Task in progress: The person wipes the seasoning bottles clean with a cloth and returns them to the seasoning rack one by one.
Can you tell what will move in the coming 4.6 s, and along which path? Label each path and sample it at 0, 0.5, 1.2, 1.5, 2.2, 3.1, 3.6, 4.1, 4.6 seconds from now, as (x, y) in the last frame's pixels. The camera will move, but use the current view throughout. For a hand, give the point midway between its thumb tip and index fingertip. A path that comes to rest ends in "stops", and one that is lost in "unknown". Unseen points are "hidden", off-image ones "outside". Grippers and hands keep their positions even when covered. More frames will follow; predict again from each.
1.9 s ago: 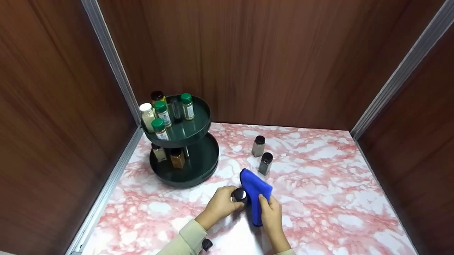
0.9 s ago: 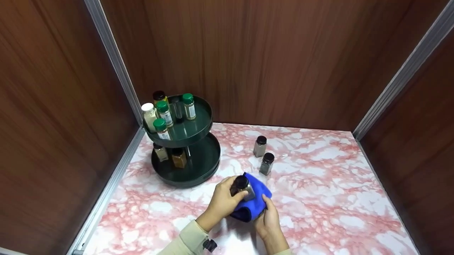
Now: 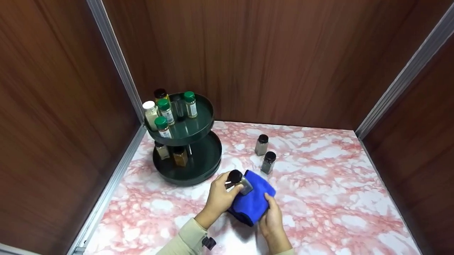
blue cloth: (254, 198) (260, 193) (262, 195) (260, 196) (261, 197) (264, 197) (265, 198) (267, 198) (269, 199)
black-capped seasoning bottle: (240, 182) (248, 189) (247, 188) (245, 184) (236, 178) (218, 163) (209, 156) (203, 153) (200, 151)
left hand: (245, 177) (251, 184) (251, 182) (248, 179) (240, 173) (222, 158) (213, 151) (208, 148) (204, 145)
right hand: (266, 188) (268, 186) (272, 186) (270, 189) (273, 189) (276, 191) (277, 192) (279, 193) (281, 193)

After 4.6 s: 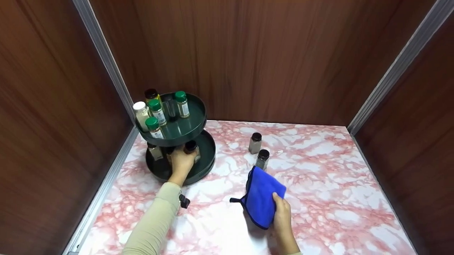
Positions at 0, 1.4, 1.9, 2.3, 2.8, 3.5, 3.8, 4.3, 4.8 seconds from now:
blue cloth: (262, 197) (264, 197) (265, 197) (265, 198) (271, 198) (276, 199) stops
left hand: (197, 145) (197, 144) (196, 144) (199, 142) (217, 144) (254, 155) (261, 155) (267, 156) (264, 158)
right hand: (275, 191) (277, 190) (278, 190) (278, 192) (283, 193) (289, 193) stops

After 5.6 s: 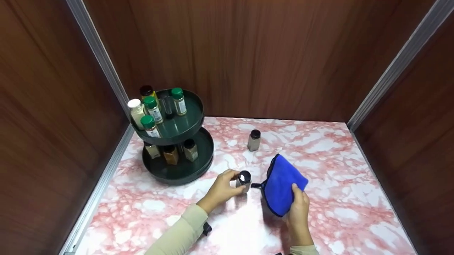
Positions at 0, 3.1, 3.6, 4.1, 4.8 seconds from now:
blue cloth: (283, 184) (238, 179) (243, 182) (246, 187) (254, 187)
black-capped bottle of dark seasoning: (243, 181) hidden (239, 196) (240, 194) (241, 192)
left hand: (248, 178) (248, 186) (247, 191) stops
right hand: (294, 180) (240, 188) (248, 182) (255, 190) (262, 180)

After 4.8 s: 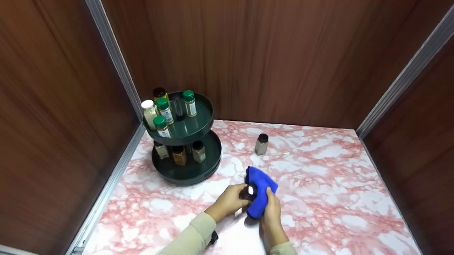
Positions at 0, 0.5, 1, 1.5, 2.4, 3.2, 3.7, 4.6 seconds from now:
blue cloth: (261, 190) (264, 186) (264, 194) (261, 190) (262, 193) (262, 192) (266, 198) (268, 192)
right hand: (269, 184) (274, 180) (272, 187) (269, 186) (270, 190) (268, 189) (274, 194) (278, 187)

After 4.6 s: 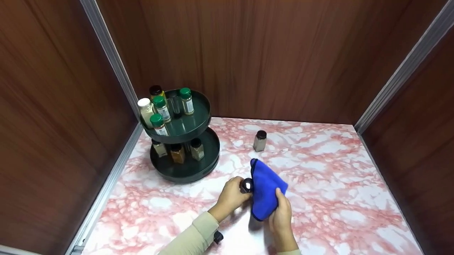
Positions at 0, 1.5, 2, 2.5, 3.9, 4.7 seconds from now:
blue cloth: (267, 188) (262, 189) (259, 185) (262, 179) (267, 190) (270, 188)
right hand: (276, 183) (268, 184) (267, 180) (272, 175) (277, 186) (281, 184)

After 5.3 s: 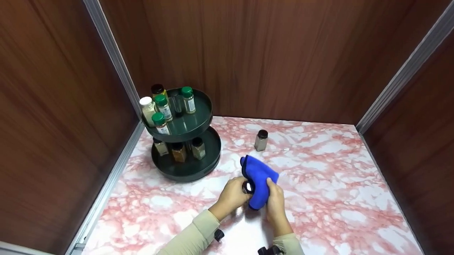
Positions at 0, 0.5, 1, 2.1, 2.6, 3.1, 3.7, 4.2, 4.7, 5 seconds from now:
blue cloth: (259, 180) (265, 187) (260, 186) (260, 181) (261, 191) (259, 186) (267, 192) (273, 184) (257, 175) (258, 180)
right hand: (268, 176) (272, 182) (266, 184) (269, 179) (270, 185) (265, 185) (277, 188) (283, 181) (266, 173) (263, 179)

